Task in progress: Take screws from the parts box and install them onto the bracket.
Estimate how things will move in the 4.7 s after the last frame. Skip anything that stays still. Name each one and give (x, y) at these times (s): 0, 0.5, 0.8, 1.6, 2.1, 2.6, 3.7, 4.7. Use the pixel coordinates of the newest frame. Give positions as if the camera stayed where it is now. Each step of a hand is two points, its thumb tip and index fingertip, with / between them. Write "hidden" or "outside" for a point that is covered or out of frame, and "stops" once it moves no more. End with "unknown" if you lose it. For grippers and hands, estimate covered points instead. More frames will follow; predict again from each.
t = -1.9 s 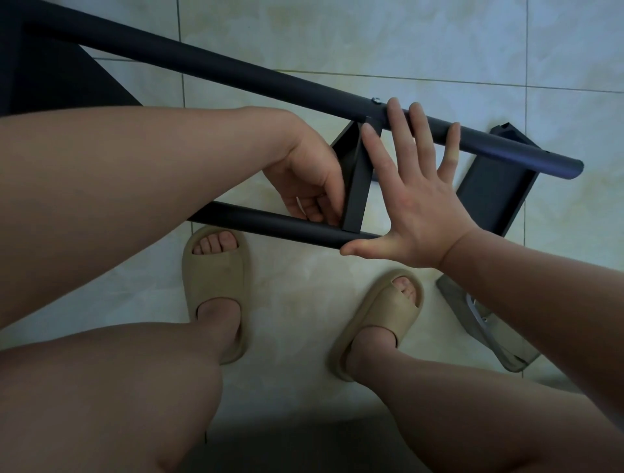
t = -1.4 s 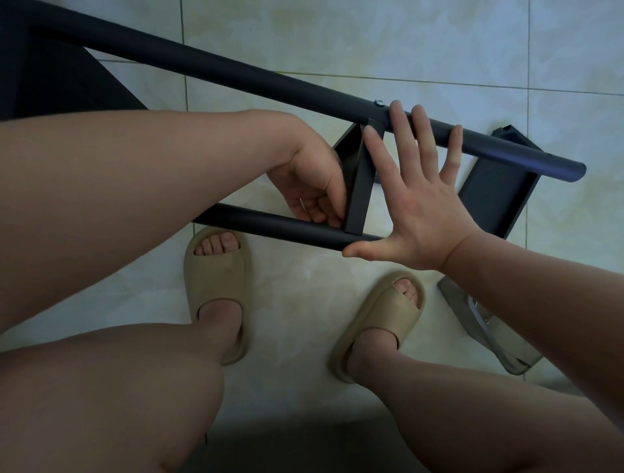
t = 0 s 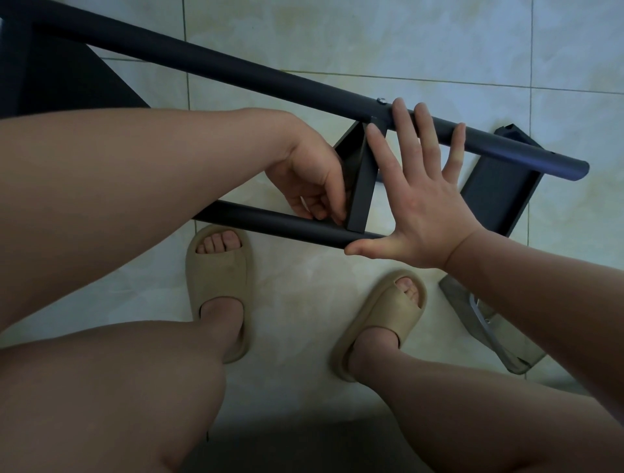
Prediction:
black metal shelf rack: (361, 172) (362, 172) (362, 171) (362, 171) (361, 170) (359, 165) (348, 195) (327, 150)
left hand: (339, 221)/(347, 226) (339, 223)/(348, 224) (346, 222)/(347, 226) (338, 220)/(344, 223) (338, 224)/(346, 225) (338, 202)/(339, 209) (264, 176)/(298, 157) (267, 53)/(289, 34)
right hand: (336, 237)/(371, 128) (337, 238)/(372, 128) (336, 236)/(372, 128) (336, 238)/(372, 127) (336, 238)/(372, 128) (341, 238)/(371, 122) (411, 222)/(436, 148) (353, 68)/(372, 25)

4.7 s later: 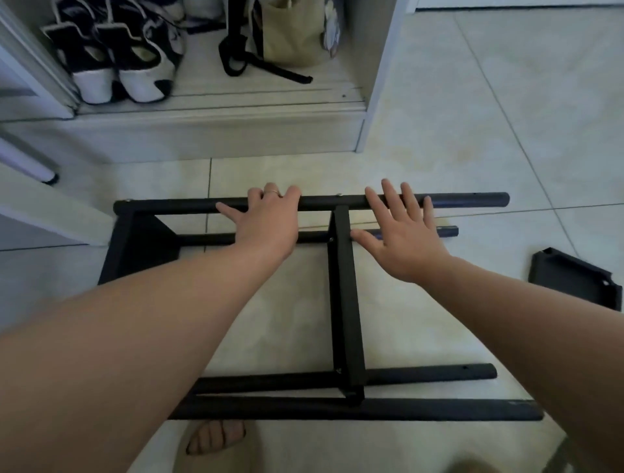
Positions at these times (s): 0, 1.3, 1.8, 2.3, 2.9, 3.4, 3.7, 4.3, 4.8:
black metal shelf rack: (343, 297) (340, 272) (339, 268) (338, 267) (347, 274) (340, 295) stops
left hand: (270, 224)/(291, 206) (356, 348)/(354, 361) (352, 344)/(349, 360) (352, 351)/(339, 365) (571, 434)/(546, 366) outside/(577, 467) outside outside outside
right hand: (354, 228)/(368, 188) (391, 409)/(388, 390) (398, 390)/(393, 368) (396, 396)/(392, 372) outside outside outside outside outside

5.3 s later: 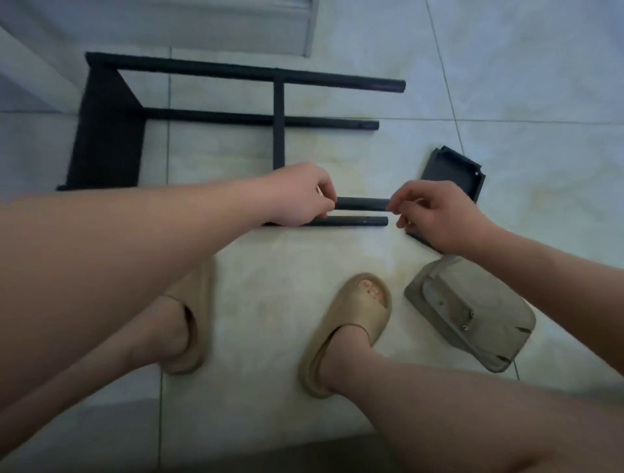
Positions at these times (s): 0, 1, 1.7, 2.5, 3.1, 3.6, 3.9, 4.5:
left hand: (332, 203)/(336, 207) (264, 215)/(274, 194) (272, 205)/(285, 194) (274, 204)/(287, 194) (274, 204)/(286, 196) (292, 174)/(282, 194) (291, 174)/(282, 193) (291, 172)/(278, 185)
right hand: (403, 204)/(390, 211) (291, 207)/(291, 203) (297, 208)/(299, 205) (287, 206)/(292, 206) (286, 204)/(288, 205) (290, 206)/(290, 206) (290, 204)/(289, 203) (286, 196)/(300, 198)

